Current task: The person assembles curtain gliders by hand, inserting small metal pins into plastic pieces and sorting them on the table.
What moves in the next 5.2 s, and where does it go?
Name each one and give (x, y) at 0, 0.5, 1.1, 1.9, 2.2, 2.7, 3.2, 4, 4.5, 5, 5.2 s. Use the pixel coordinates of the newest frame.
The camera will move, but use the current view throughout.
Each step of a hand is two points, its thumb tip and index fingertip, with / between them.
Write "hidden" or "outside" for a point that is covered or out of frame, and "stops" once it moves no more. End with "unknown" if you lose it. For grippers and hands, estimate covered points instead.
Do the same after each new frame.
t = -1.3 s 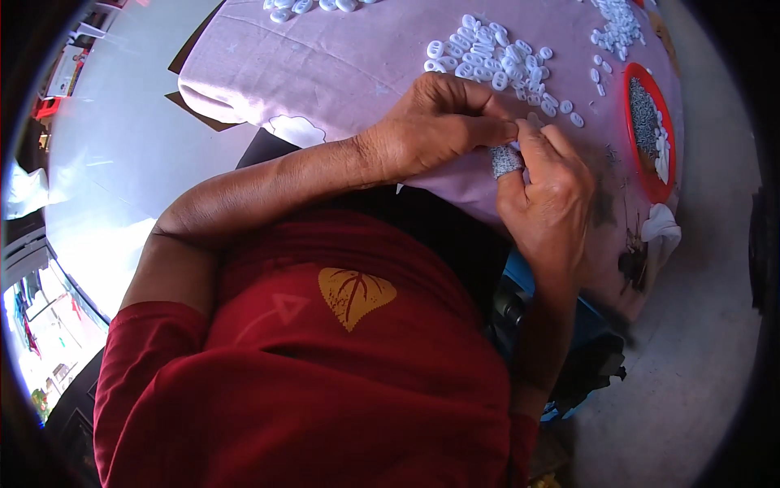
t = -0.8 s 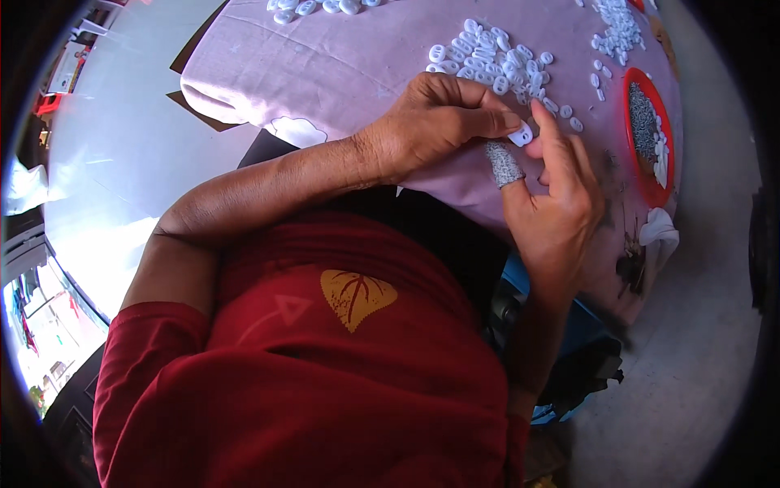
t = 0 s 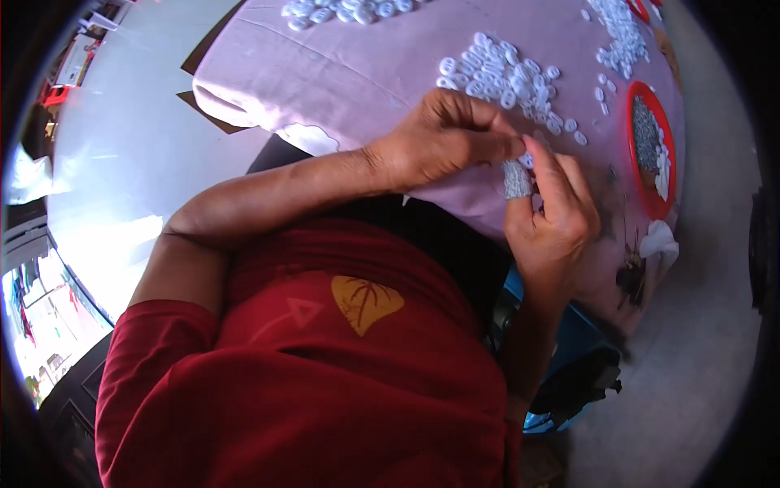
white oval plastic curtain glider: (525, 160) (408, 10) hidden hidden hidden hidden hidden hidden hidden hidden hidden
pile of white curtain gliders: (347, 10) (347, 10) outside hidden hidden hidden hidden hidden hidden hidden hidden
small white plastic glider piece: hidden hidden hidden hidden hidden hidden hidden hidden hidden (539, 119) (537, 136)
left hand: (514, 148)/(519, 153) (399, 8)/(404, 7) (437, 19)/(450, 2) outside outside (501, 170)/(531, 140) (517, 143)/(540, 133) (528, 160)/(553, 154) (536, 136)/(540, 122) (534, 118)/(537, 119) (532, 134)/(541, 133)
right hand: (530, 170)/(529, 133) (545, 176)/(546, 159) (547, 181)/(545, 163) (547, 178)/(545, 163) (548, 177)/(547, 165) (575, 205)/(579, 189) (589, 219)/(594, 198) (587, 229)/(588, 204) (587, 197)/(590, 182) (564, 175)/(567, 160) (554, 185)/(557, 166)

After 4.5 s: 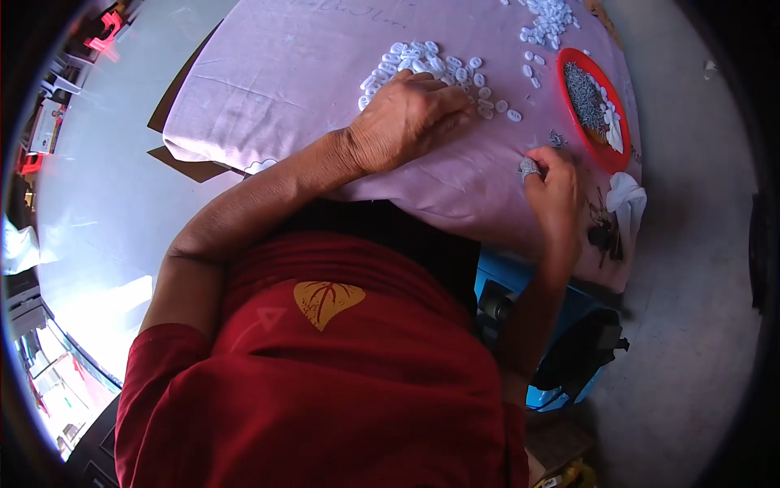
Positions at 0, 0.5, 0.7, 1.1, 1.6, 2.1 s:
small white plastic glider piece: hidden (459, 106) (460, 121) (462, 137) (460, 147) (454, 143)
left hand: (463, 122)/(466, 109) (454, 106)/(458, 106) (454, 120)/(463, 117) (452, 136)/(458, 135) (448, 147)/(455, 145) (439, 143)/(450, 140)
right hand: (535, 167)/(535, 153) (500, 151)/(499, 136) (491, 162)/(489, 144) (479, 163)/(485, 140) (476, 172)/(475, 146) (469, 174)/(476, 150)

